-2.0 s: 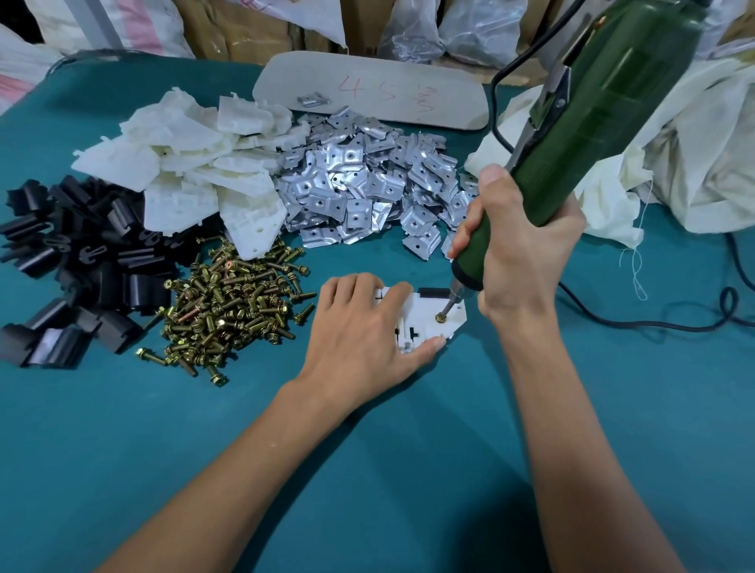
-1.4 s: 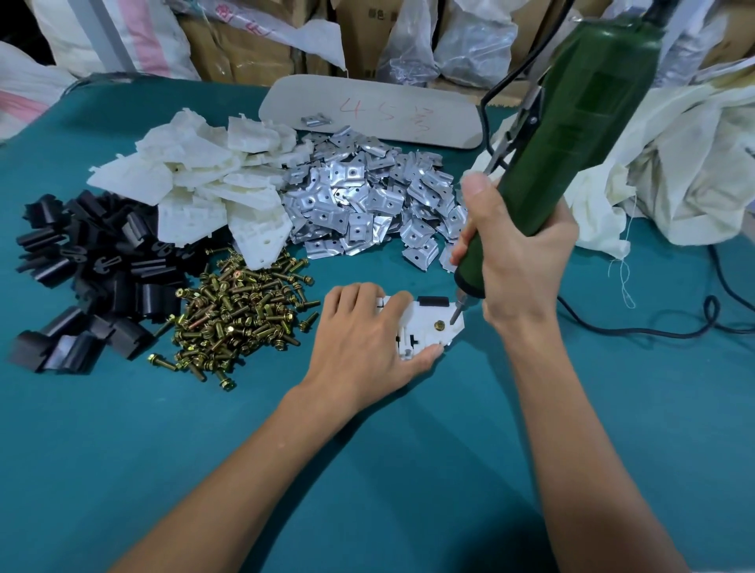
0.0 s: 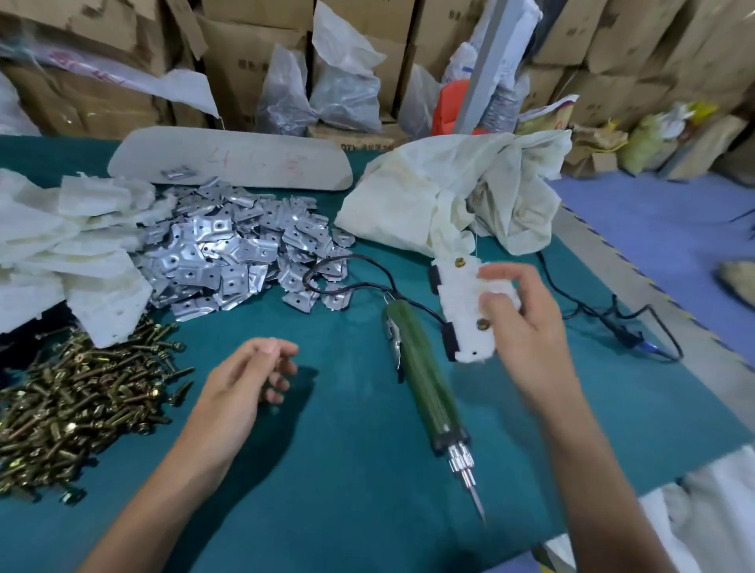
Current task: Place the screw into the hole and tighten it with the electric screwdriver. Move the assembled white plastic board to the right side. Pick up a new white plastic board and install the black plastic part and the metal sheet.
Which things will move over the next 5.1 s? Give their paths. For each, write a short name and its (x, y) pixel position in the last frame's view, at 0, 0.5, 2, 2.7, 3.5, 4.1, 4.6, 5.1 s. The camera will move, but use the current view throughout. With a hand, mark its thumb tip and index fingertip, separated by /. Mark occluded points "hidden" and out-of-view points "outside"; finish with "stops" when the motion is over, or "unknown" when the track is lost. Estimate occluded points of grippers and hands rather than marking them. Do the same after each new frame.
white plastic board with brass screws: (472, 307) (508, 279) (508, 292) stops
white plastic board: hidden hidden (66, 257) (70, 229) (257, 314) (257, 359) (274, 408) (274, 417)
left hand: (273, 343)/(298, 352) (275, 352)/(296, 357) (207, 301)/(215, 285) (38, 189)/(41, 187) (194, 270)/(208, 250) (218, 301)/(240, 302) (242, 336)/(248, 339) outside
right hand: (491, 302)/(478, 277) (531, 269)/(515, 265) (423, 406)/(409, 329) (295, 351)/(283, 338) (321, 310)/(264, 349) (271, 371)/(273, 355) (279, 368)/(291, 344) (290, 363)/(295, 361)

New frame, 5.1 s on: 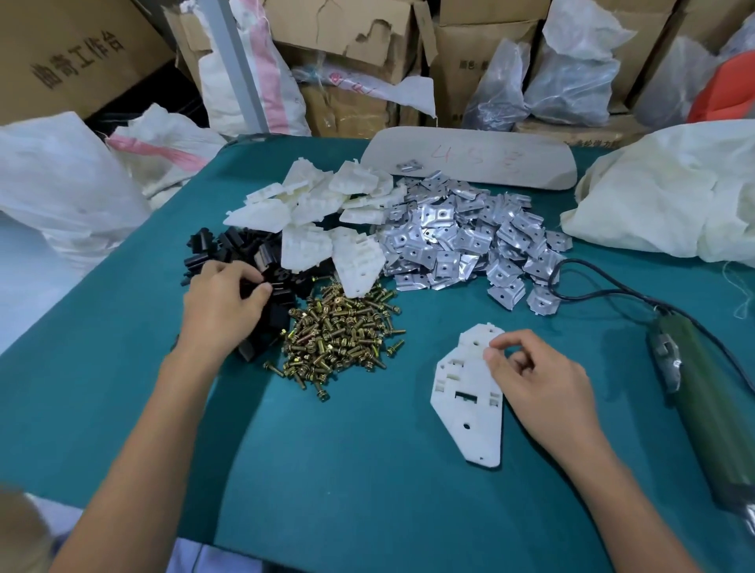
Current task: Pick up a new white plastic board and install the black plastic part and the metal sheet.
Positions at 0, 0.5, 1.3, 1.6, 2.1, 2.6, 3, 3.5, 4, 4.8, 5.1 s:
white plastic board: (470, 393) (470, 393) (470, 393) (470, 393) (484, 395) (487, 392) (487, 392) (487, 403) (483, 390) (472, 373) (469, 375)
black plastic clip: hidden hidden (516, 330) (535, 333) (537, 338) (517, 340) (511, 340) (502, 338) (488, 336) stops
black plastic clip: hidden hidden (479, 329) (448, 310) (440, 315) (432, 319) (432, 319) (464, 295) (501, 267) (503, 408) (495, 414)
left hand: (266, 284)/(259, 280) (284, 302)/(279, 280) (505, 331)/(507, 312) (464, 321)/(474, 301) (509, 365)/(465, 334) (505, 364)/(486, 320) (504, 357)/(483, 319) (507, 361)/(485, 338) (503, 353)/(479, 317) (484, 335)/(457, 305) (486, 336)/(457, 304)
right hand: (490, 353)/(495, 353) (493, 353)/(496, 352) (507, 340)/(505, 328) (524, 328)/(515, 323) (535, 336)/(523, 324) (514, 335)/(512, 327) (506, 335)/(511, 328) (408, 327)/(412, 308) (515, 265)/(503, 253) (507, 404)/(507, 389) (493, 412)/(501, 397)

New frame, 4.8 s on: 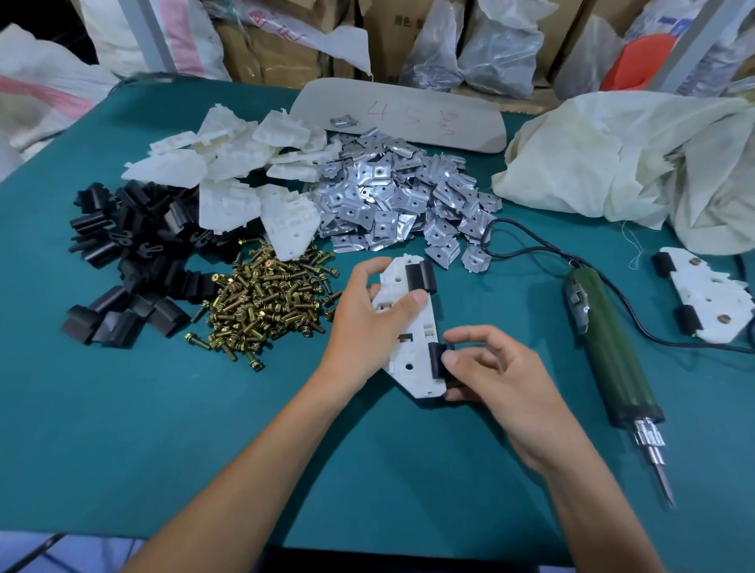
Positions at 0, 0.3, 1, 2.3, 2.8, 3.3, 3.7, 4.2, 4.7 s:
white plastic board: (410, 328) (408, 330) (420, 342) (422, 342) (422, 342) (422, 342) (422, 342) (422, 342) (425, 328)
black plastic clip: (421, 276) (421, 276) (433, 288) (441, 296) (438, 298) (442, 295) (439, 291) (441, 289) (455, 278)
black plastic clip: (440, 360) (432, 367) (458, 367) stops
small silver metal sheet: hidden hidden hidden (368, 277) (394, 262) (421, 290) (418, 292) (419, 290) (432, 276)
left hand: (422, 292)/(395, 263) (423, 292)/(395, 262) (430, 301)/(409, 271) (364, 270)/(357, 258) (395, 277)/(384, 255) (431, 301)/(419, 271) (425, 305)/(415, 275) (422, 304)/(414, 273) (435, 297)/(421, 258)
right hand: (444, 355)/(443, 342) (431, 365)/(438, 350) (437, 282)/(432, 269) (451, 276)/(450, 269) (470, 274)/(461, 270) (460, 282)/(449, 278) (438, 292)/(437, 282) (439, 293)/(438, 282) (442, 283)/(453, 270)

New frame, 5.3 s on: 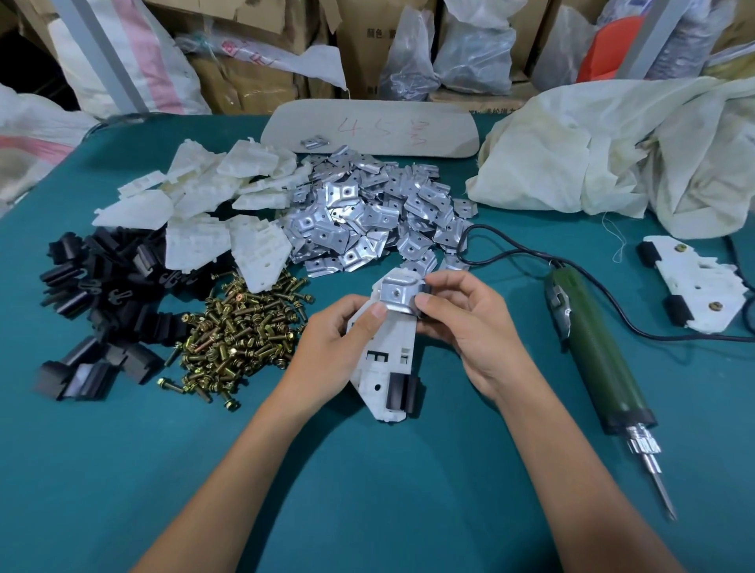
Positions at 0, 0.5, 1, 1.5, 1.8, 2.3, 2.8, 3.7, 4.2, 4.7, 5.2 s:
white plastic board: (385, 350) (384, 353) (398, 353) (406, 356) (406, 356) (406, 356) (406, 356) (398, 340) (393, 271) stops
black plastic clip: (423, 293) (421, 293) (427, 292) (402, 233) stops
black plastic clip: (402, 392) (402, 392) (402, 392) (402, 392) (402, 392) (402, 392) (449, 401) (431, 376) (417, 302) stops
small silver metal sheet: (400, 293) (395, 295) (401, 298) (380, 231) stops
small silver metal sheet: hidden hidden (327, 237) (331, 235) (332, 234) (377, 317) (411, 385) (402, 375) (405, 306) (404, 313) (401, 311)
left hand: (384, 301)/(392, 314) (373, 302)/(395, 309) (379, 303)/(383, 298) (327, 256)/(334, 221) (329, 253)/(337, 218) (384, 350)/(377, 304) (426, 418)/(412, 359) (430, 411)/(410, 357) (402, 316)/(389, 274) (398, 321)/(384, 279) (391, 320)/(381, 304)
right hand: (414, 299)/(423, 283) (408, 301)/(420, 284) (417, 296)/(421, 282) (433, 288)/(431, 281) (434, 289)/(431, 282) (444, 300)/(438, 291) (451, 381)/(439, 379) (417, 368)/(430, 346) (424, 312)/(435, 291) stops

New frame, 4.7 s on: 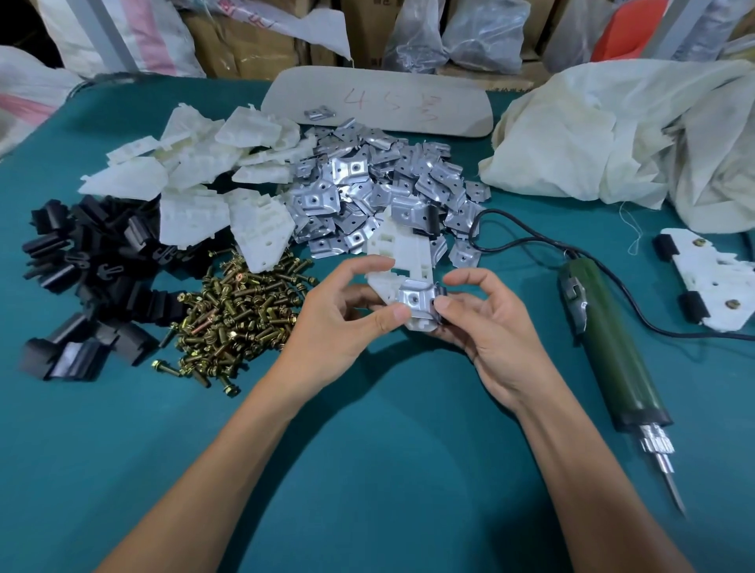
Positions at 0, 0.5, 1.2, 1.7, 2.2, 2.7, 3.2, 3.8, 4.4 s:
white plastic board: (405, 260) (404, 259) (398, 256) (402, 254) (399, 262) (414, 267) (422, 320) (404, 346) (408, 350)
black plastic clip: (440, 297) (443, 295) (442, 293) (443, 288) (440, 290) (461, 287) (455, 451) stops
small silver metal sheet: (419, 301) (416, 299) (413, 304) (413, 297) (412, 299) (437, 302) hidden hidden hidden
left hand: (411, 310)/(397, 263) (403, 307)/(392, 290) (403, 321)/(386, 298) (400, 307)/(393, 287) (397, 306)/(361, 237) (379, 303)/(388, 257) (430, 283)/(438, 278) (319, 269)/(334, 274) (387, 368)/(387, 299)
right hand: (435, 301)/(444, 282) (434, 299)/(446, 280) (435, 301)/(440, 280) (430, 295)/(439, 278) (427, 298)/(438, 277) (450, 294)/(461, 276) (496, 267)/(474, 282) (447, 296)/(437, 299) (432, 326)/(435, 297)

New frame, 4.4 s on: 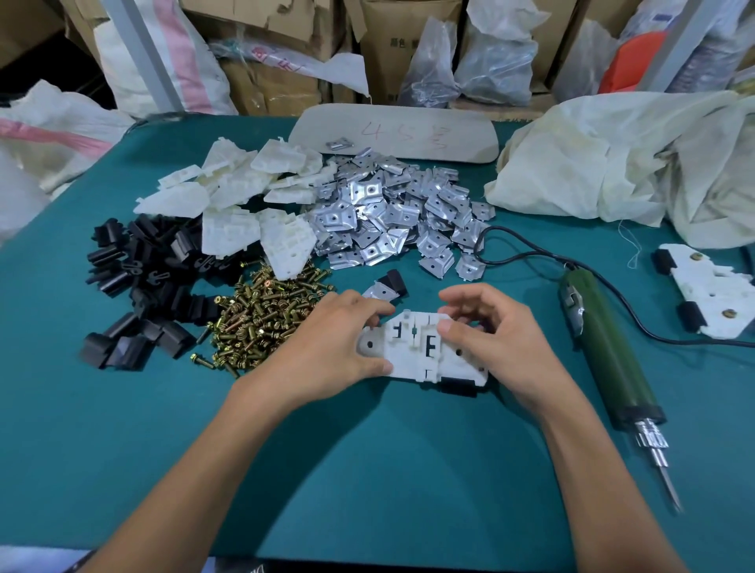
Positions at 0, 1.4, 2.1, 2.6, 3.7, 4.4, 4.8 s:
white plastic board: (415, 347) (434, 377) (434, 377) (455, 364) (431, 361) (431, 361) (433, 352)
black plastic clip: (394, 282) (420, 261) (452, 340) (493, 350) (453, 317) (461, 316) (469, 301)
small silver metal sheet: (379, 293) (379, 293) (379, 293) (379, 293) (360, 299) (442, 311) (448, 300)
left hand: (397, 365)/(397, 303) (403, 261)/(419, 251) (438, 306)/(451, 285) (474, 378)/(445, 300) (366, 308)/(351, 268) (433, 326)/(444, 263) (435, 317)/(428, 288)
right hand: (437, 326)/(440, 300) (432, 262)/(432, 223) (455, 340)/(461, 314) (498, 342)/(500, 339) (463, 303)/(457, 300) (465, 318)/(458, 304) (459, 310)/(471, 293)

